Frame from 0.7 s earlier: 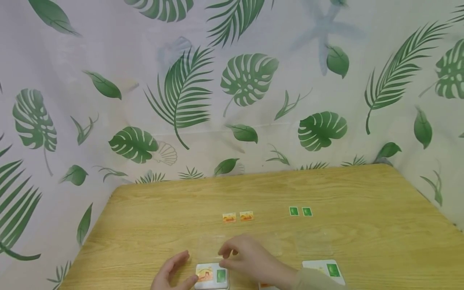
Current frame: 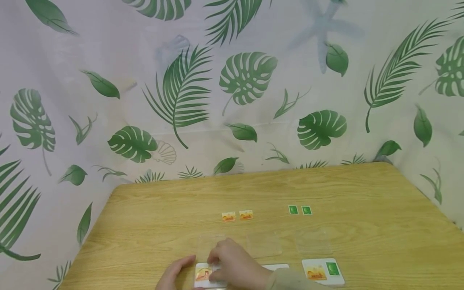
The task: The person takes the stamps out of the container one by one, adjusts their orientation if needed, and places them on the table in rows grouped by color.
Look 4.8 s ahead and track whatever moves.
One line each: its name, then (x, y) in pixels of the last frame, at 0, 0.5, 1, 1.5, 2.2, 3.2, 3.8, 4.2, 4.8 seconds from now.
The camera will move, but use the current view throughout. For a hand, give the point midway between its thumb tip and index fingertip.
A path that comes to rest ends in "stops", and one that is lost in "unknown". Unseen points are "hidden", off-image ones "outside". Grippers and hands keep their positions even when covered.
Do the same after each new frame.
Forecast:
yellow picture stamp: (203, 274) (202, 274) (203, 273) (210, 258) (248, 219) (263, 214) stops
right hand: (218, 262) (218, 263) (219, 262) (225, 248) (260, 213) (272, 208) (272, 205) (249, 223) (229, 263)

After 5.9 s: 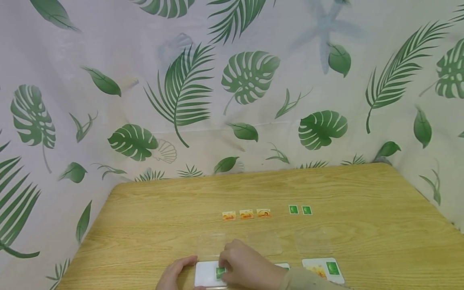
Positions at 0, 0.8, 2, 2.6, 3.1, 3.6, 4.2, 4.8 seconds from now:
small green stamp: (220, 273) (249, 237) (284, 210) stops
right hand: (229, 264) (256, 231) (287, 205) (287, 205) (279, 215) (270, 256) (271, 266) (271, 267)

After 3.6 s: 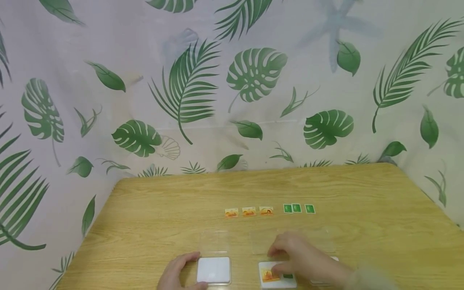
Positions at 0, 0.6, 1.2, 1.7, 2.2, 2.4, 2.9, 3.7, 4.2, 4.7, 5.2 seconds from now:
yellow picture stamp: (270, 275) (270, 275) (270, 275) (268, 269) (246, 244) (238, 235) (221, 214) (215, 216) stops
right hand: (273, 254) (274, 264) (274, 266) (272, 260) (254, 238) (247, 228) (231, 209) (227, 209) (229, 207) (247, 223) (266, 241)

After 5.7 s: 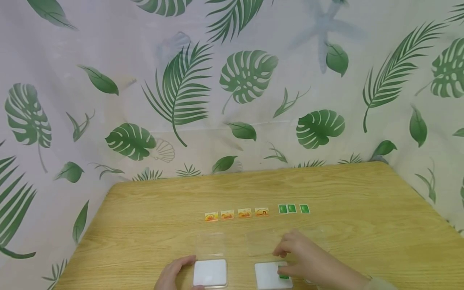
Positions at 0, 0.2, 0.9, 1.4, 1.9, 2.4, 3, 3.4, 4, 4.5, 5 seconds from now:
small green stamp: (283, 273) (283, 273) (283, 272) (284, 273) (284, 274) (284, 274) (283, 273) (284, 273) (284, 273) (291, 251) (312, 214)
right hand: (278, 255) (282, 259) (285, 264) (285, 265) (285, 266) (284, 265) (285, 264) (287, 263) (287, 265) (294, 244) (313, 211)

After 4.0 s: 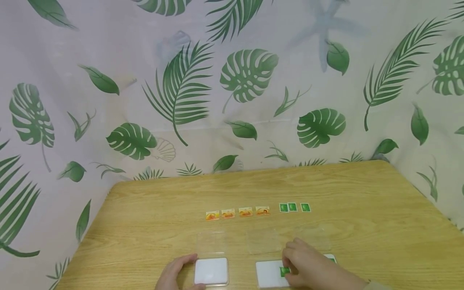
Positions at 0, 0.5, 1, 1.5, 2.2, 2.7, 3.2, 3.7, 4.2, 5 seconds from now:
small green stamp: (285, 271) (291, 249) (313, 213) (316, 207) stops
right hand: (288, 263) (294, 242) (313, 210) (318, 202) (317, 203) (313, 204) (306, 239) (311, 259) stops

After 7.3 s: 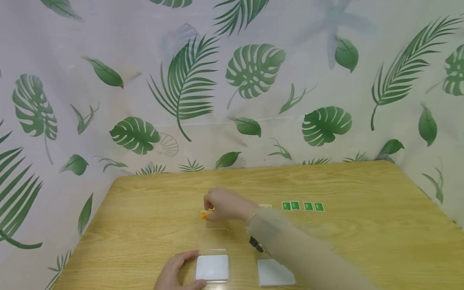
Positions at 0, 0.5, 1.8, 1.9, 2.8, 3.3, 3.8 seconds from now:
yellow picture stamp: (206, 215) (195, 213) stops
right hand: (217, 209) (207, 207) (212, 206) (214, 207) (231, 217) (246, 224) (260, 230)

